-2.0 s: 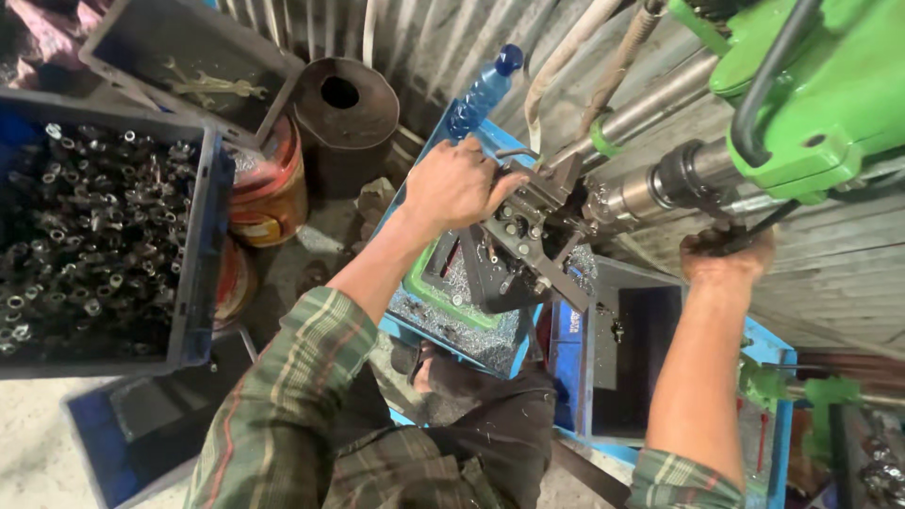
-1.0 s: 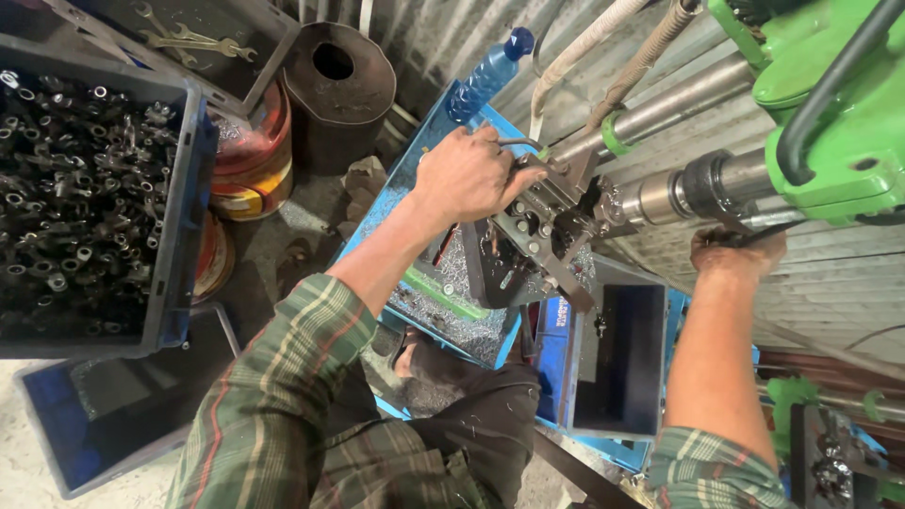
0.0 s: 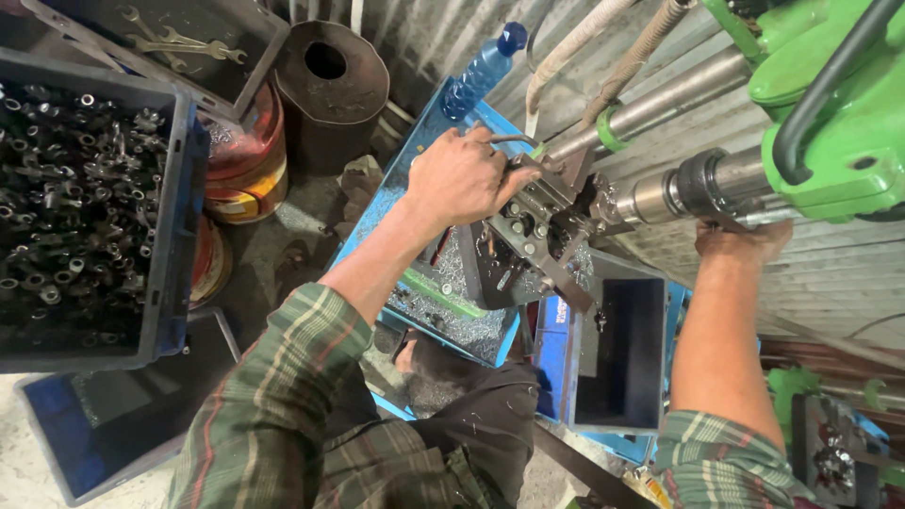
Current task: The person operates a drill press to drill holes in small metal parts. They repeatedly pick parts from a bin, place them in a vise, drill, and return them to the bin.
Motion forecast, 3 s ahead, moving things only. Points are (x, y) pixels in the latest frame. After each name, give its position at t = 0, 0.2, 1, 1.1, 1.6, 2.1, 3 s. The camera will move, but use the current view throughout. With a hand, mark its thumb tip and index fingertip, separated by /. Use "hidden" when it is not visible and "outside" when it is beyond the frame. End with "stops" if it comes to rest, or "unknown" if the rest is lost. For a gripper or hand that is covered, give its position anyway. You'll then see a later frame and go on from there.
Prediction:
drill press feed handle: (756, 222) (759, 222) (773, 235) (771, 239) (760, 271) stops
silver vise clamp lever: hidden hidden hidden hidden (426, 253) (426, 253) (448, 232)
small dark metal part: hidden hidden hidden hidden (552, 224) (427, 347) hidden
small dark metal part: hidden hidden hidden hidden hidden (531, 290) (555, 253)
left hand: (535, 178)/(485, 178) (534, 179)/(482, 180) (516, 189)/(478, 142) (500, 202)/(455, 140) (510, 369)/(510, 342) (425, 315)/(444, 334) (444, 222)/(427, 183)
right hand: (787, 198)/(765, 181) (790, 194)/(767, 176) (760, 234)/(725, 210) (722, 254)/(690, 248) (581, 229)/(584, 220) (514, 291)/(518, 279) (549, 260)/(555, 244)

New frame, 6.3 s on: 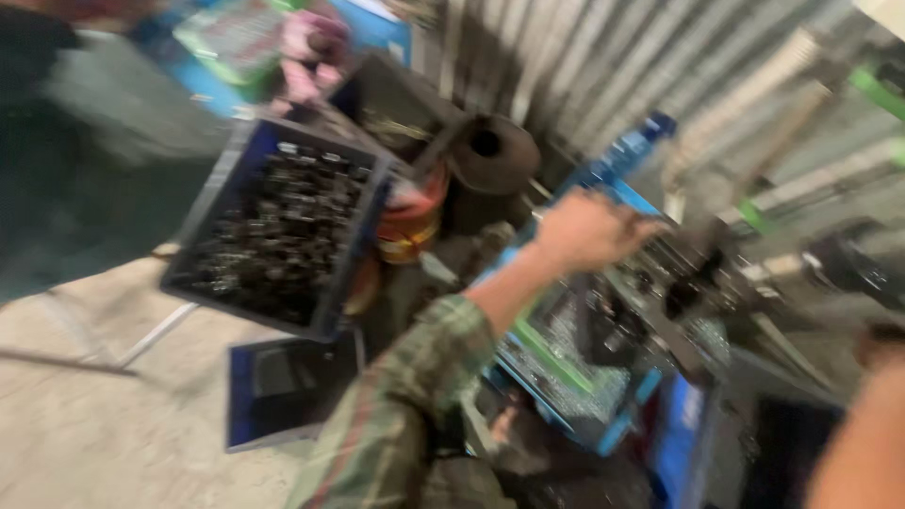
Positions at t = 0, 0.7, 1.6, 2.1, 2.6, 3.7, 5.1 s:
silver vise clamp lever: hidden hidden hidden (577, 304) (555, 303) stops
left hand: (654, 232)/(627, 220) (671, 234)/(630, 231) (687, 237)/(654, 219) (602, 259)/(608, 268) (590, 343)/(624, 370) (606, 282)/(594, 232) (675, 240)/(639, 219)
right hand: outside outside outside (780, 370)/(767, 364) (697, 384)/(699, 382) (690, 339)/(710, 317) unknown

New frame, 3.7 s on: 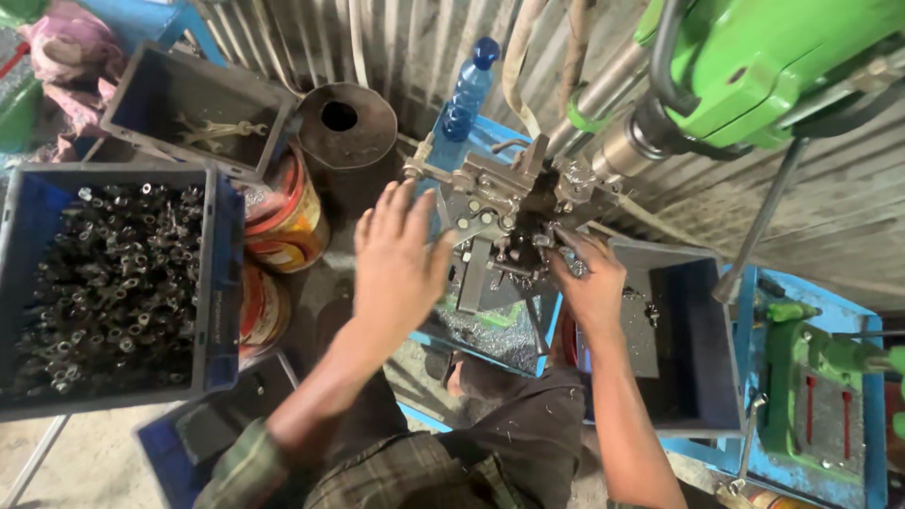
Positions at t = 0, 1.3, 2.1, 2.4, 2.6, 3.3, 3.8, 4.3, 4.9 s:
drill press feed handle: (764, 215) hidden (808, 175) (809, 174) (808, 174) (782, 179) (782, 174) (839, 207) (775, 221)
left hand: (449, 235)/(424, 191) (504, 173)/(472, 162) (519, 170)/(482, 170) (519, 166)/(483, 172) (520, 167)/(483, 175) (517, 168)/(484, 178) (516, 170)/(483, 174) (508, 169)/(478, 136) (527, 317)/(548, 309)

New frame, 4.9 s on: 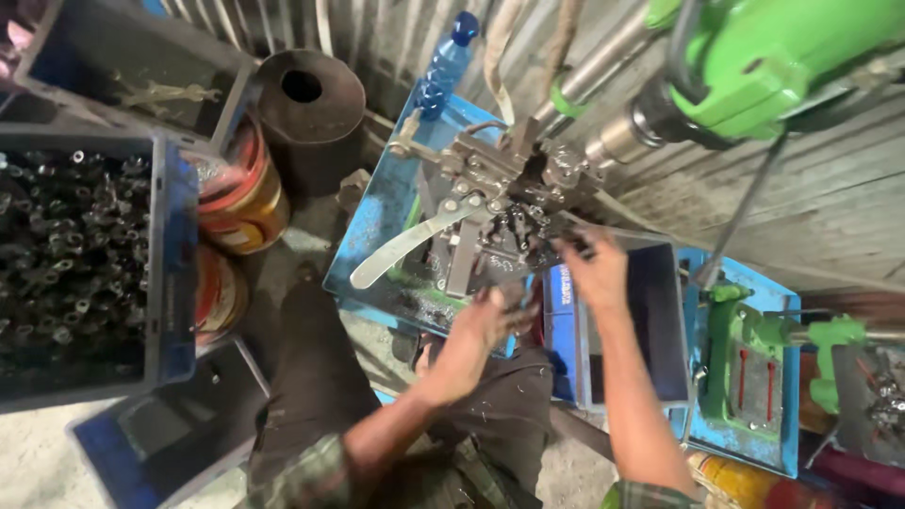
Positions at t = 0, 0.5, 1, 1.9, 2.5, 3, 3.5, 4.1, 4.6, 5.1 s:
drill press feed handle: (745, 205) (745, 205) (745, 205) (745, 205) (745, 205) (758, 215) (874, 176) (729, 180) (740, 177) (736, 175)
silver vise clamp lever: (403, 246) (403, 246) (403, 246) (380, 236) (377, 229) hidden hidden hidden hidden hidden
small dark metal part: (518, 223) (497, 231) hidden hidden hidden hidden hidden hidden hidden hidden
small dark metal part: (577, 245) (559, 246) (544, 225) (521, 217) (521, 206) hidden hidden hidden hidden hidden
left hand: (502, 296)/(521, 289) (493, 211)/(515, 211) (190, 285)/(169, 295) (436, 187)/(405, 145) (422, 185)/(399, 143) (452, 151)/(424, 142) (479, 150)/(446, 143) (485, 152)/(455, 137) (492, 152)/(465, 133) (494, 154)/(464, 139)
right hand: (558, 244)/(572, 231) (542, 248)/(556, 241) (541, 235)/(552, 219) (515, 216)/(524, 208) (518, 235)/(512, 203) (794, 311)/(807, 302) (904, 310)/(872, 303) (724, 171)/(711, 173) (751, 161)/(733, 153) (764, 155)/(739, 146)

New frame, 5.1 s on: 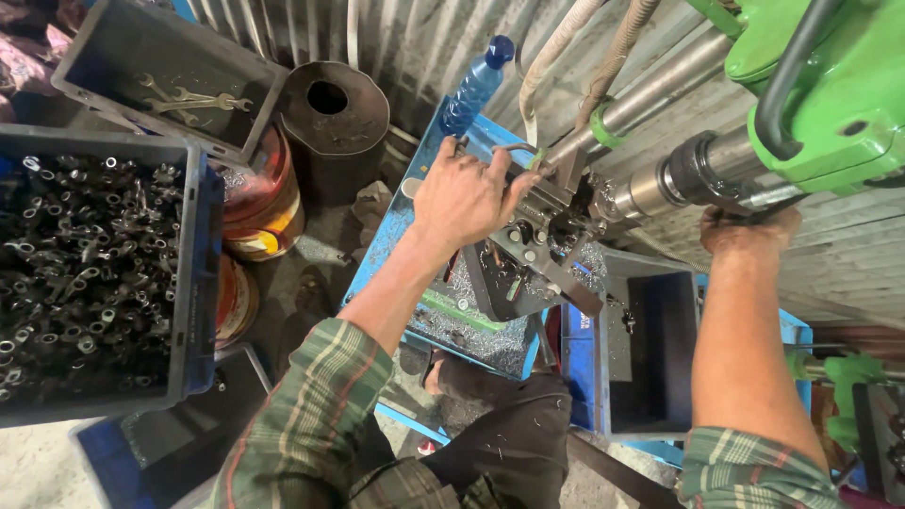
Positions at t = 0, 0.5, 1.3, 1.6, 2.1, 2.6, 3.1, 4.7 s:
drill press feed handle: (766, 209) (758, 206) (765, 197) (783, 242) (779, 250) (779, 250) (779, 250) (810, 247)
silver vise clamp lever: hidden hidden hidden hidden (433, 266) (433, 266) (433, 266) (462, 255)
small dark metal part: hidden hidden hidden hidden (552, 243) (412, 334) hidden hidden
left hand: (531, 179)/(500, 162) (531, 181)/(499, 167) (532, 184)/(508, 151) (484, 229)/(419, 184) (516, 247)/(542, 222) (401, 315)/(415, 324) (280, 334)/(289, 326) (512, 317)/(486, 262)
right hand: (790, 189)/(764, 179) (794, 172)/(773, 163) (828, 135)/(779, 122) (734, 298)/(680, 283) (588, 400)/(576, 400) (592, 377)/(590, 376) (553, 274)/(562, 263) (771, 286)/(779, 291)

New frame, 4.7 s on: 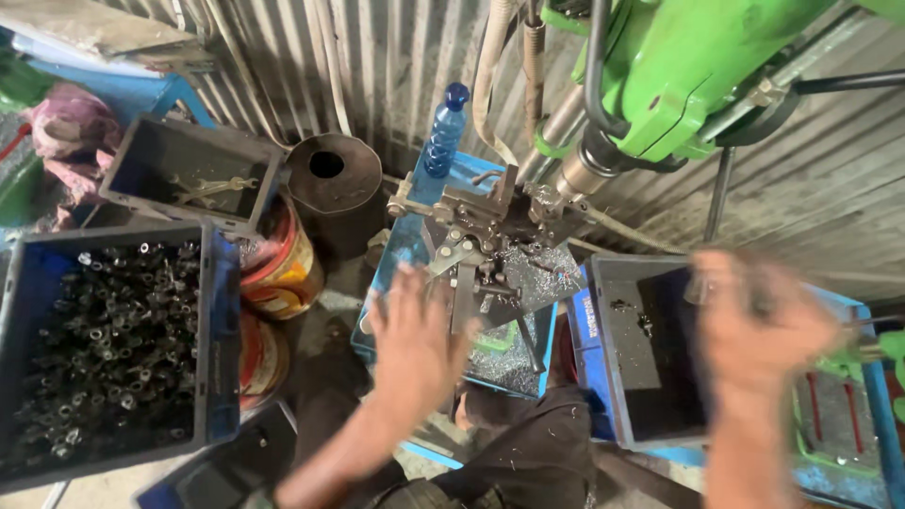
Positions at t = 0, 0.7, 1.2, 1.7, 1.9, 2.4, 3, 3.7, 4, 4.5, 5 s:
drill press feed handle: (717, 209) (746, 206) (728, 176) (719, 175) (718, 175) (704, 173) (703, 169) (724, 220) stops
silver vise clamp lever: (428, 276) hidden hidden hidden hidden hidden hidden (408, 288) (408, 288) (408, 288) (399, 289)
small dark metal part: hidden hidden hidden hidden hidden hidden hidden (531, 245) (491, 359) hidden hidden
small dark metal part: hidden hidden hidden hidden hidden hidden hidden (640, 323) (601, 312) (539, 255) (548, 253)
left hand: (478, 325)/(446, 277) (449, 196)/(429, 204) (452, 195)/(431, 208) (454, 195)/(432, 212) (454, 196)/(432, 212) (455, 196)/(431, 212) (444, 203)/(429, 187) (498, 256)/(526, 249) (481, 347)/(496, 335) (198, 336)/(181, 331) (461, 249)/(433, 221)
right hand: (713, 254)/(727, 258) (797, 255)/(744, 260) (736, 172)/(709, 164) (741, 157)/(716, 152) (740, 151)/(716, 146) (736, 136)/(711, 125) (759, 124)/(715, 107) (643, 325)/(635, 331) (588, 307)/(592, 300) (535, 262)/(544, 252) (558, 241)/(559, 237)

